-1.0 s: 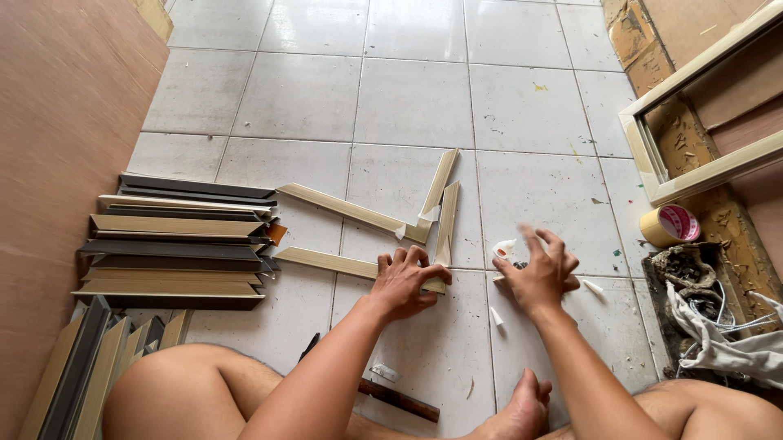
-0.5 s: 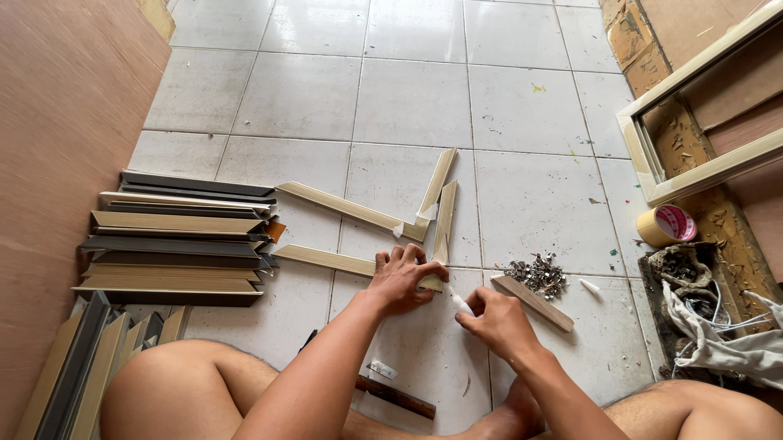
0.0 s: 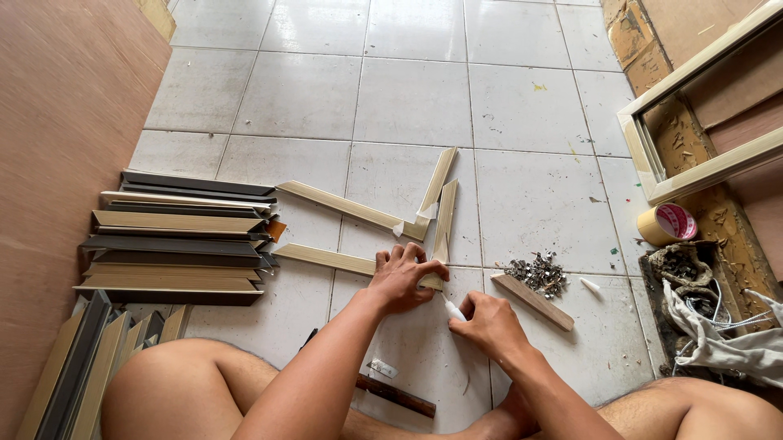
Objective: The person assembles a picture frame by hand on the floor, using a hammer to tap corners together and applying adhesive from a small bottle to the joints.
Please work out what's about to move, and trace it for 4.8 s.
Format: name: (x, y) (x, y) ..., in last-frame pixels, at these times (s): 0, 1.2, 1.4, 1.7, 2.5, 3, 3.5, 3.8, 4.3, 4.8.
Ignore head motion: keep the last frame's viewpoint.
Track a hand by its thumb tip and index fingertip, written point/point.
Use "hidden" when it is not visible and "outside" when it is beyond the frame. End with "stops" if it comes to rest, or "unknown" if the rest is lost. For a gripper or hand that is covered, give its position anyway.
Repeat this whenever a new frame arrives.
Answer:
small white glue bottle: (455, 312) (455, 308) (463, 306) (507, 244) (500, 249) stops
L-shaped beige frame half: (361, 265) (361, 265) (362, 265) (360, 266) (362, 265) (362, 266) (365, 256) (370, 254) (360, 257) (378, 277)
left hand: (434, 297)/(444, 284) (435, 297)/(447, 284) (435, 297)/(445, 284) (435, 298)/(446, 285) (436, 298)/(445, 282) (437, 298)/(444, 283) (433, 295)/(444, 285) (445, 297)/(447, 287) (414, 301)/(435, 257) (410, 302)/(391, 305)
right hand: (453, 327)/(466, 325) (452, 322)/(465, 325) (458, 316)/(473, 314) (504, 253)/(515, 239) (447, 299)/(454, 285) (446, 301)/(452, 290) (454, 291)/(455, 279) (471, 282)/(467, 272) (449, 269)/(444, 271) (424, 282)/(429, 288)

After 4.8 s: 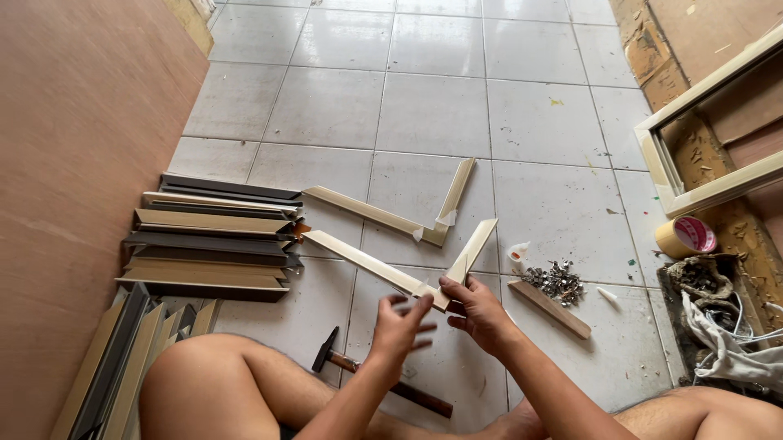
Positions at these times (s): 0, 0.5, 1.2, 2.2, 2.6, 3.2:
small white glue bottle: (517, 257) (517, 257) (517, 257) (516, 256) (481, 270) (448, 297)
L-shaped beige frame half: (398, 279) (400, 249) (394, 241) (398, 243) (399, 243) (406, 247)
left hand: (429, 303)/(409, 307) (416, 284)/(387, 251) (415, 282)/(424, 266) (417, 310)/(420, 281) stops
right hand: (442, 285)/(447, 291) (434, 305)/(435, 293) (431, 307)/(429, 283) (519, 273)/(545, 248) (469, 287)/(466, 278) (441, 312)/(437, 304)

